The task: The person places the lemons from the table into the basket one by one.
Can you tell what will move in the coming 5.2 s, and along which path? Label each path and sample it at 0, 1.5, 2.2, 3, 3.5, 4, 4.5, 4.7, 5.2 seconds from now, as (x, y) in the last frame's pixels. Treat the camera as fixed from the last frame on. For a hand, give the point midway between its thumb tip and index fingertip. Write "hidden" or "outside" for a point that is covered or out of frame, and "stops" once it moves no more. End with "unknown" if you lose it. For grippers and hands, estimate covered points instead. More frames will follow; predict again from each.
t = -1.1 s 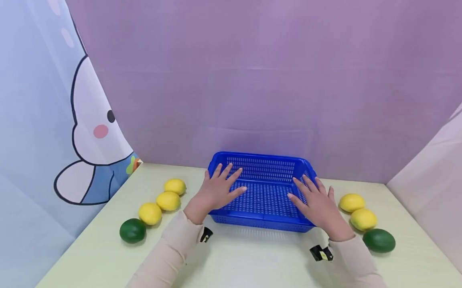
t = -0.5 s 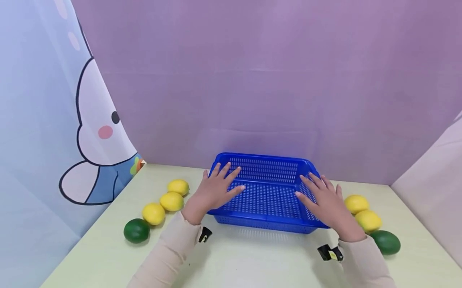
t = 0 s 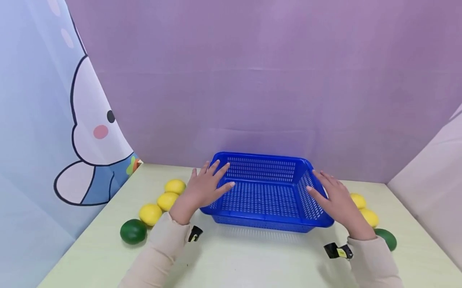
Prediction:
left hand: (229, 174) (192, 172) (178, 178) (173, 178) (177, 179) (182, 180) (184, 183) (184, 185) (180, 187)
right hand: (310, 181) (318, 186) (322, 187) unknown

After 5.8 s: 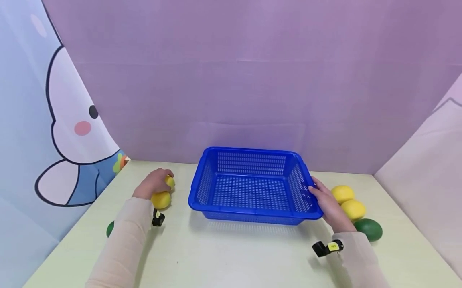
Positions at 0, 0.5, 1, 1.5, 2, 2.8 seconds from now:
yellow lemon: (167, 183) (165, 179) (167, 171) (174, 165) (183, 159) (208, 155)
left hand: (170, 184) (169, 179) (171, 172) (177, 166) (186, 160) (211, 156)

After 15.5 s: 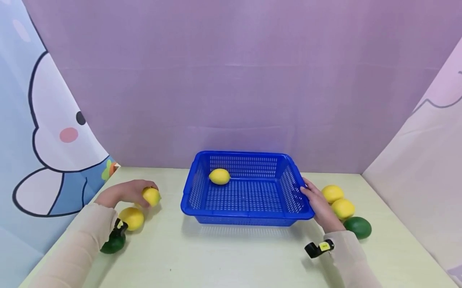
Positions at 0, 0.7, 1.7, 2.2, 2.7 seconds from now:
yellow lemon: (149, 196) (152, 182) (161, 163) (173, 161) (186, 160)
left hand: (152, 202) (156, 188) (166, 167) (176, 166) (188, 164)

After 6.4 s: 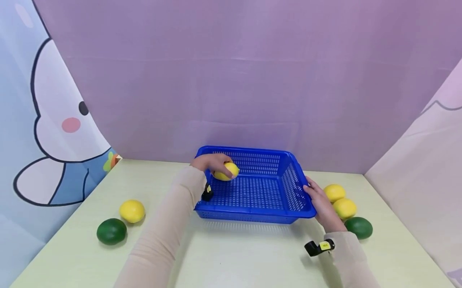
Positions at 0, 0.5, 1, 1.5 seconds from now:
yellow lemon: (229, 170) (227, 177) (225, 182) (222, 183)
left hand: (232, 173) (233, 179) (230, 183) (227, 185)

